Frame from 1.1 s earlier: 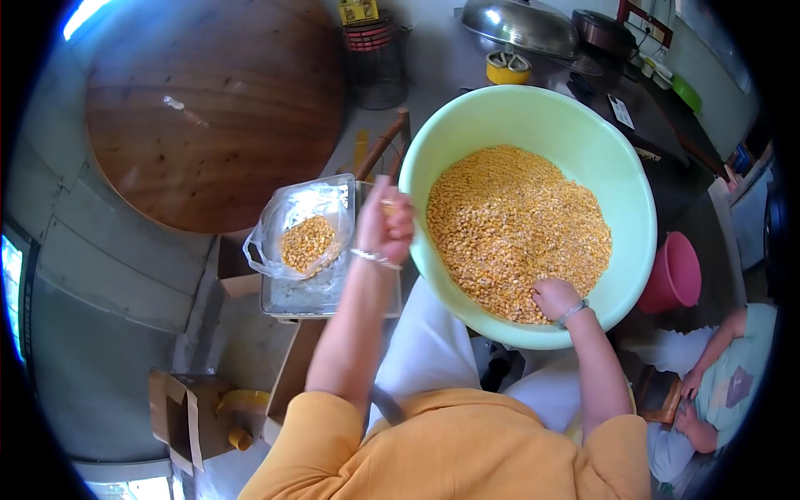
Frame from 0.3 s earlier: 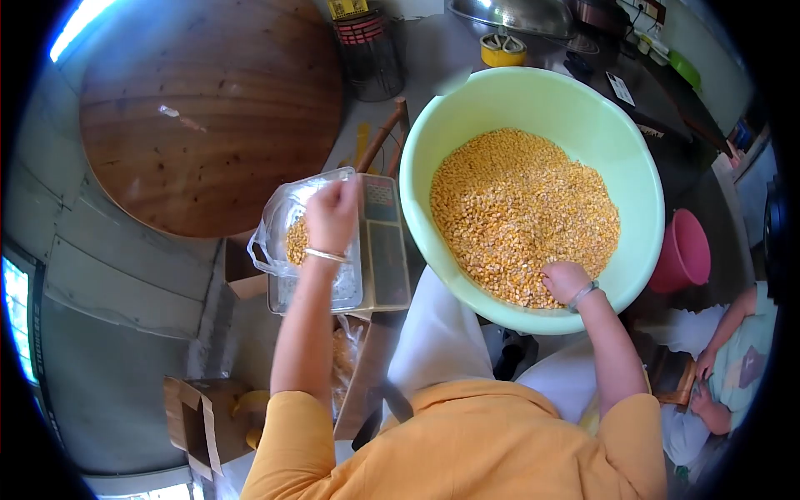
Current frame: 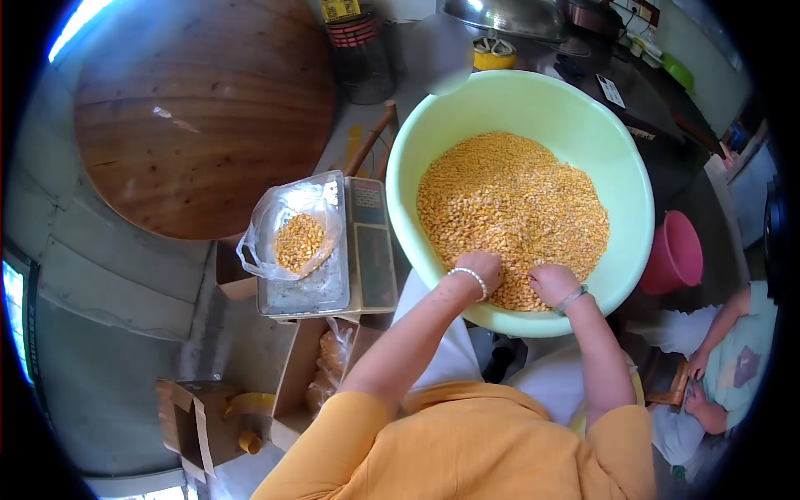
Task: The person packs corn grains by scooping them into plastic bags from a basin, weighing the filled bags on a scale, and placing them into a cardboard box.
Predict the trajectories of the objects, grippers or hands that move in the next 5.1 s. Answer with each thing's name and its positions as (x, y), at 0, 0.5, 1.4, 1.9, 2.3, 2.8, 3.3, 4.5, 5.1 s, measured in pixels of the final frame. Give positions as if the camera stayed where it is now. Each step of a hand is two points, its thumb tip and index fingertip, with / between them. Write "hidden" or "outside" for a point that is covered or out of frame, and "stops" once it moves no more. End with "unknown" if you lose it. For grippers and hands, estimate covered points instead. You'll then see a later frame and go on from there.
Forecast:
clear plastic bag of corn grains: (296, 239) (296, 239) (296, 239) (296, 239) (296, 239) (291, 239) (281, 238) (510, 251) (517, 262)
left hand: (504, 270)/(490, 269) (511, 280)/(501, 268) (487, 266)/(476, 270) (472, 288)/(469, 287) (299, 285)/(285, 271) (256, 253)/(235, 251) (206, 237)/(211, 238) (475, 189)/(478, 184) (538, 222)/(537, 223)
right hand: (532, 283)/(536, 284) (532, 269)/(534, 263) (528, 279)/(532, 280) (550, 235)/(545, 236) (357, 202)/(351, 177) (308, 200)/(325, 188) (263, 178)/(266, 189) (584, 232)/(578, 241) (551, 226)/(548, 197)

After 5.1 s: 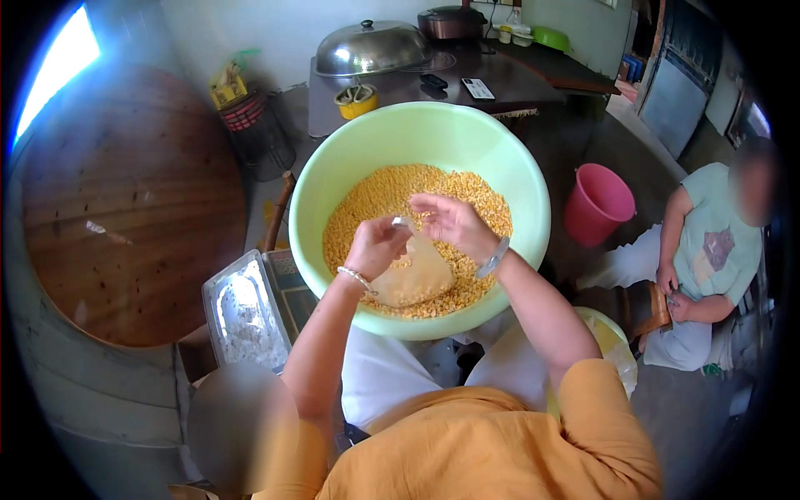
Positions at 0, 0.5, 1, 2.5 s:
left hand: (410, 234)/(411, 235) (390, 225)/(392, 220) (427, 219)/(424, 208) (403, 250)/(406, 247)
right hand: (419, 233)/(410, 210) (423, 224)/(416, 234) (404, 243)/(399, 245) (410, 250)/(407, 247)

